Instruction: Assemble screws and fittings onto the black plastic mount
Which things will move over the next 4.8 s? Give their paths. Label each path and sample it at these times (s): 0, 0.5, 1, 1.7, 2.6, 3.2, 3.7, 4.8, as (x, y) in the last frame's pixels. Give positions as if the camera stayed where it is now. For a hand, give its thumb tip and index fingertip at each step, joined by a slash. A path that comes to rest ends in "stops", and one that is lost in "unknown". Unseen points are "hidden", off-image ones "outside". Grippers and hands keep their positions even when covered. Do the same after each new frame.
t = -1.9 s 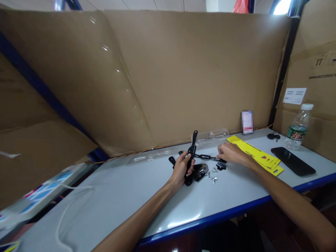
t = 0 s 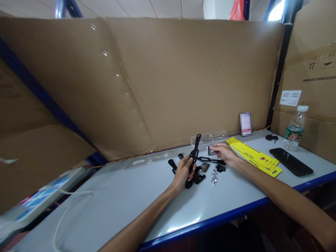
flat metal blade plate: (211, 150) (206, 154) (203, 158) (199, 156) (196, 155) (194, 155) hidden hidden
small black cap fitting: (221, 169) (221, 169) (221, 169) (221, 169) (218, 171) (216, 162) (196, 158) (199, 157)
left hand: (197, 156)/(192, 161) (197, 156)/(192, 161) (196, 154)/(192, 162) (201, 158)/(200, 164) (198, 156)/(194, 164) (197, 155)/(193, 163) (196, 155)/(194, 161) (201, 159)/(196, 165)
right hand: (209, 149)/(212, 148) (208, 153)/(213, 153) (202, 159)/(209, 161) (199, 161)/(203, 165) (220, 175)/(223, 171) (216, 164)/(213, 161) (196, 154)/(197, 152) (212, 176)/(212, 177)

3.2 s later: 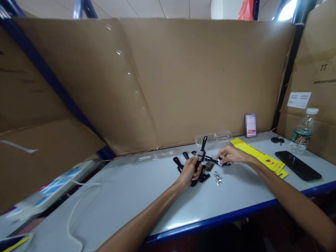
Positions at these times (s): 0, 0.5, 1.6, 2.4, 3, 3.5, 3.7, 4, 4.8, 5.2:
black two-handled mount body: (201, 157) (200, 159) (203, 158) (204, 159) (205, 159) (208, 159) stops
small black cap fitting: (221, 162) (201, 157) (205, 156) (206, 157) (208, 157) stops
small silver screw: hidden hidden (209, 168) (207, 149) (219, 134) (216, 138) (216, 139) (216, 137) stops
left hand: (202, 154)/(198, 162) (201, 154)/(199, 160) (206, 158)/(200, 164) (208, 159)/(202, 164) (208, 159)/(202, 165) (211, 161)/(205, 166) stops
right hand: (220, 164)/(217, 161) (201, 153)/(201, 152) (217, 175)/(216, 177) (208, 147)/(208, 148) (221, 133)/(219, 133) (216, 137)/(215, 138) (216, 140)/(215, 141) (216, 138)/(216, 140) (220, 132)/(218, 138) (220, 137)/(219, 137)

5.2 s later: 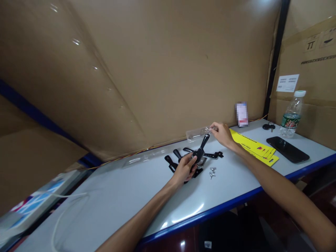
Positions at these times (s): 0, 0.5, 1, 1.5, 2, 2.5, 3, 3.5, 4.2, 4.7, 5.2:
small silver screw: (209, 129) (207, 129) (207, 129) (206, 130) (207, 129) (208, 128) (205, 130) (208, 128) (204, 133) (194, 154) (194, 156)
right hand: (210, 129)/(209, 130) (206, 125)/(207, 136) (205, 123)/(205, 132) (205, 125)/(206, 137) (206, 124)/(208, 137) (207, 124)/(208, 136) (205, 126)/(204, 132) (206, 122)/(216, 134) (203, 131)/(202, 134) (195, 152)/(196, 154) (194, 153)/(194, 154)

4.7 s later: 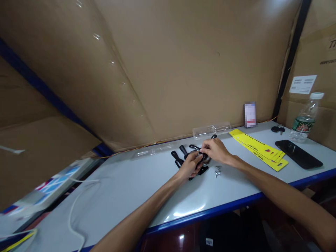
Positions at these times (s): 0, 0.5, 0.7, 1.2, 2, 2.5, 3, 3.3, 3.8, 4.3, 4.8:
left hand: (207, 153)/(203, 158) (207, 155)/(203, 159) (207, 157)/(204, 159) (206, 157)/(205, 156) stops

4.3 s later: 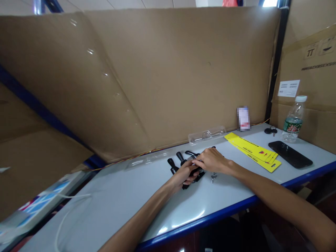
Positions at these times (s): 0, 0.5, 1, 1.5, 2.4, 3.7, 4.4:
left hand: (201, 166)/(198, 167) (201, 164)/(202, 163) (201, 165)/(201, 165) (201, 165)/(199, 165) (201, 164)/(201, 163) (201, 165)/(203, 160) (201, 165)/(202, 159)
right hand: (193, 162)/(198, 163) (197, 156)/(202, 159) (196, 158)/(201, 159) (196, 160)/(200, 160) (196, 155)/(202, 159) stops

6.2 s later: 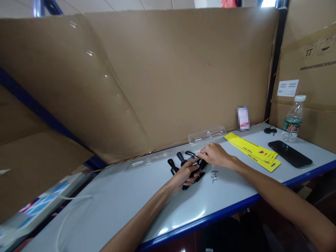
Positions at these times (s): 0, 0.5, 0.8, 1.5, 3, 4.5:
black two-handled mount body: (201, 164) (202, 163) (200, 158) (198, 154) stops
left hand: (201, 165)/(203, 160) (202, 166)/(204, 162) (201, 160)/(199, 154) (199, 157)/(198, 155) (200, 157)/(199, 153) (198, 156)/(196, 152)
right hand: (196, 154)/(203, 160) (197, 152)/(203, 158) (203, 137)/(206, 146) (205, 136)/(209, 145) (198, 157)/(198, 155) (200, 141)/(202, 150)

